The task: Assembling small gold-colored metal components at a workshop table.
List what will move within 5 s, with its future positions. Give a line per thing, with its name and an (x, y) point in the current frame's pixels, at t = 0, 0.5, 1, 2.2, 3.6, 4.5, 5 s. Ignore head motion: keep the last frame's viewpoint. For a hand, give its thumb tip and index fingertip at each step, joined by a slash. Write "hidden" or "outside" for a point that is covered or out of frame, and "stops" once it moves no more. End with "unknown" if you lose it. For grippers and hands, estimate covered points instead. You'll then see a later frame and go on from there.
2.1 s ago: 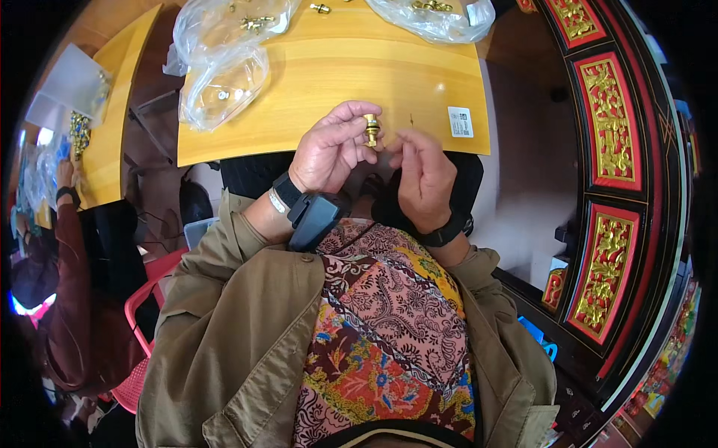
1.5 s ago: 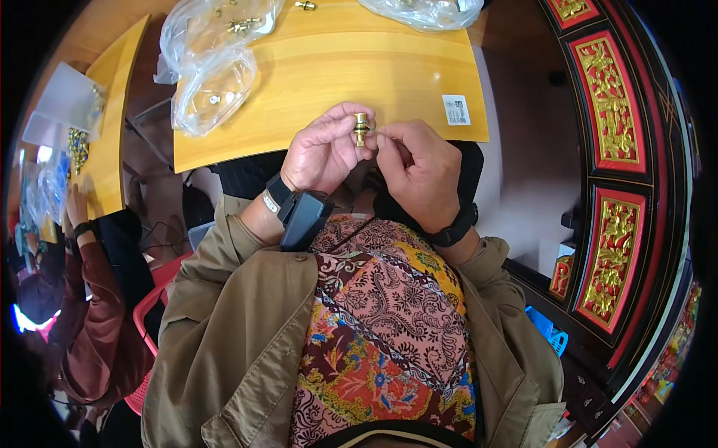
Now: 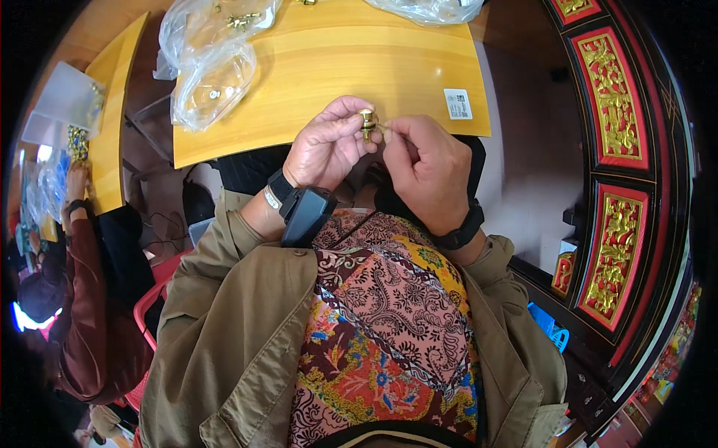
brass valve cartridge: (367, 124) (368, 126) (369, 124) (369, 135) (122, 244) hidden hidden
left hand: (354, 116)/(367, 105) (353, 118)/(375, 113) (357, 115)/(367, 105) (360, 121)/(383, 133) (112, 244)/(124, 233) (227, 249)/(227, 245) (202, 236)/(205, 235)
right hand: (395, 134)/(395, 132) (391, 135)/(391, 133) (391, 135)/(391, 132) (401, 144)/(402, 139) (376, 165)/(376, 143) (206, 270)/(208, 264) (157, 206)/(159, 201)

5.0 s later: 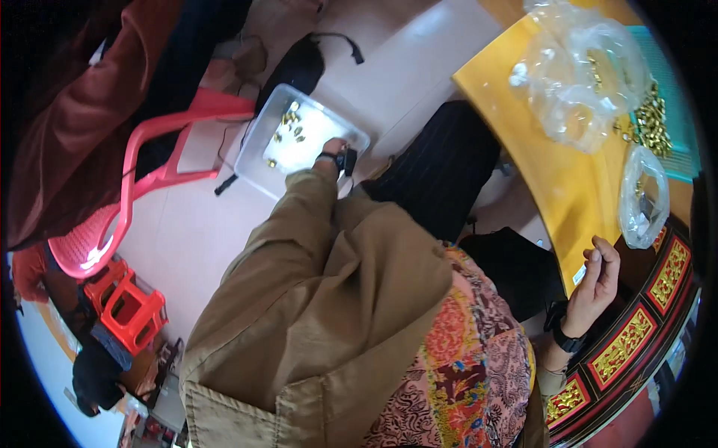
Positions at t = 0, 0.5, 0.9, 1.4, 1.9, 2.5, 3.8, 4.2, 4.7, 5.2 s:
brass valve cartridge: (627, 137) (627, 137) (635, 132) (641, 135) (595, 231) (573, 233) (571, 239) stops
thin metal pick tool: hidden hidden hidden hidden hidden (624, 377) (622, 367) (623, 364) (621, 362) hidden
left hand: (345, 140)/(347, 143) (463, 114)/(462, 116) (690, 264)/(682, 256) (686, 280)/(682, 268) (648, 352)/(644, 352) (636, 362)/(629, 365) (624, 365)/(626, 359) (624, 364)/(627, 357) (624, 366)/(625, 358) (623, 359)/(623, 354)
right hand: (596, 252)/(595, 243) (686, 218)/(684, 217) (683, 192)/(681, 186) (688, 229)/(686, 226) (634, 368)/(636, 366) (622, 379)/(623, 379) (619, 370)/(620, 371) (620, 367)/(619, 368) (619, 365)/(620, 363) (619, 362)/(623, 359)

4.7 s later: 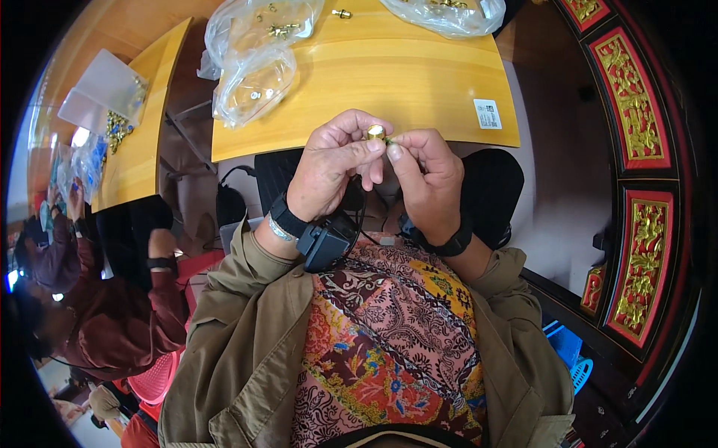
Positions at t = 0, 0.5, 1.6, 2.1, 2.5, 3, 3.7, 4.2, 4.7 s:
brass valve cartridge: (377, 136) (376, 138) (378, 140) (356, 162) (352, 149) (349, 139) (366, 124) (352, 126) (343, 121)
small white ceramic disc: (376, 130) (376, 132) (372, 126) (357, 133) (346, 137) (329, 130) hidden hidden hidden
left hand: (379, 141)/(388, 131) (377, 139)/(387, 132) (366, 133)/(380, 131) (341, 144)/(349, 147) (339, 131)/(348, 135) (318, 127)/(326, 126) (212, 88)/(215, 84) (347, 102)/(363, 109) (334, 95)/(351, 99)
right hand: (395, 150)/(394, 146) (395, 148)/(393, 136) (396, 144)/(391, 137) (375, 162)/(361, 152) (367, 151)/(358, 142) (358, 140)/(348, 136) (377, 130)/(364, 116) (367, 115)/(358, 111) (348, 137)/(357, 107)

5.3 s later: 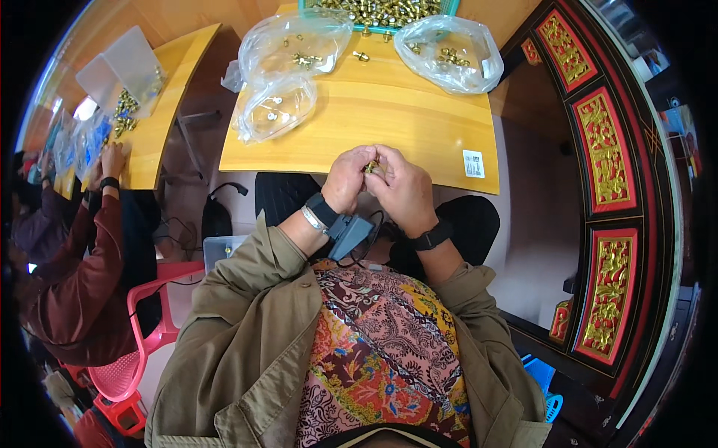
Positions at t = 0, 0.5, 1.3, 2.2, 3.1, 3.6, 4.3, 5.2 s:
brass valve cartridge: (371, 166) (375, 171) (374, 173) (357, 155) (295, 109) hidden hidden hidden
brass valve cartridge: (361, 56) (361, 56) (361, 56) (361, 56) (361, 56) (361, 56) (369, 61) (366, 91)
thin metal pick tool: hidden hidden hidden (384, 118) hidden hidden hidden (413, 130)
left hand: (370, 148)/(383, 159) (371, 157)/(391, 163) (369, 165)/(387, 176) (356, 144)/(364, 162) (288, 98)/(315, 95) (315, 104)/(333, 110) (313, 110)/(328, 116) (361, 92)/(374, 99)
right hand: (370, 175)/(378, 148) (371, 182)/(380, 157) (373, 183)/(379, 166) (377, 123)/(376, 129) (297, 105)/(297, 109) (425, 20)/(428, 25) (352, 47)/(363, 45) (412, 142)/(408, 131)

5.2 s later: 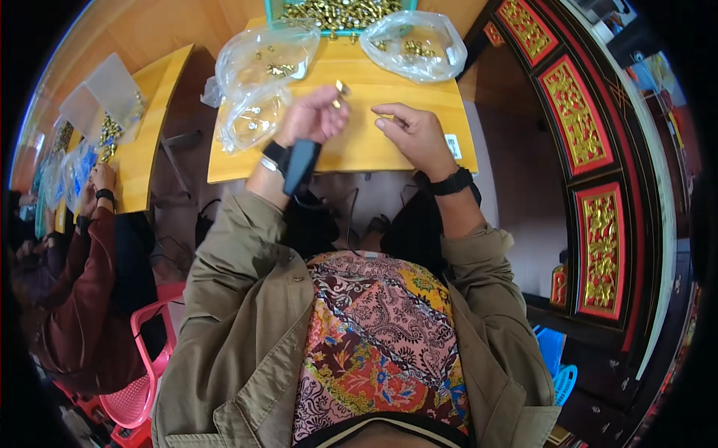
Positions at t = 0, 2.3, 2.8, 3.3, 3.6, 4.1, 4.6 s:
brass valve cartridge: (340, 94) hidden hidden (348, 120) (342, 127) (360, 114) (321, 118)
thin metal pick tool: (387, 118) hidden hidden hidden hidden (406, 81) (272, 61)
right hand: (388, 129)/(383, 120) (556, 283)/(550, 282) (415, 119)/(400, 114) (317, 114)/(313, 127) (360, 112)/(356, 116) (411, 86)/(413, 83) (282, 64)/(283, 60)

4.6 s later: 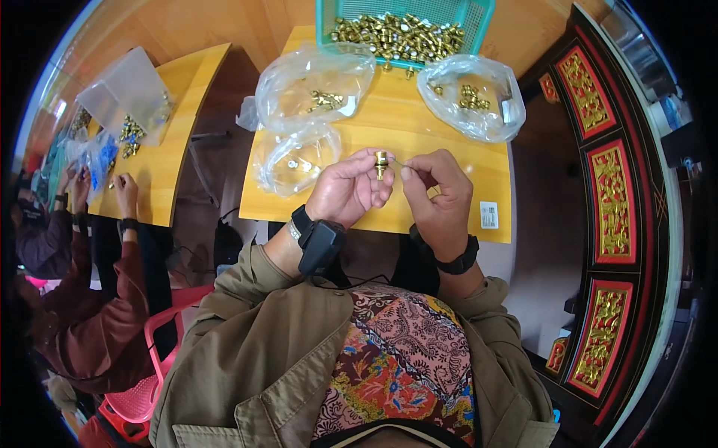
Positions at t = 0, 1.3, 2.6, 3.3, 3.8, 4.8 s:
brass valve cartridge: (380, 165) (432, 208) (424, 207) (409, 221) (406, 218) (371, 241)
thin metal pick tool: (398, 164) (443, 219) (433, 208) hidden hidden hidden
small white ceramic disc: hidden (432, 198) (423, 193) (403, 212) (397, 210) (383, 223)
left hand: (367, 152)/(390, 155) (426, 203)/(438, 202) (418, 194)/(426, 193) (403, 213)/(408, 211) (396, 211)/(399, 208) (360, 228)/(370, 228)
right hand: (408, 171)/(412, 169) (453, 227)/(455, 230) (438, 215)/(440, 215) (427, 224)/(425, 221) (421, 224)/(421, 223) (382, 244)/(379, 241)

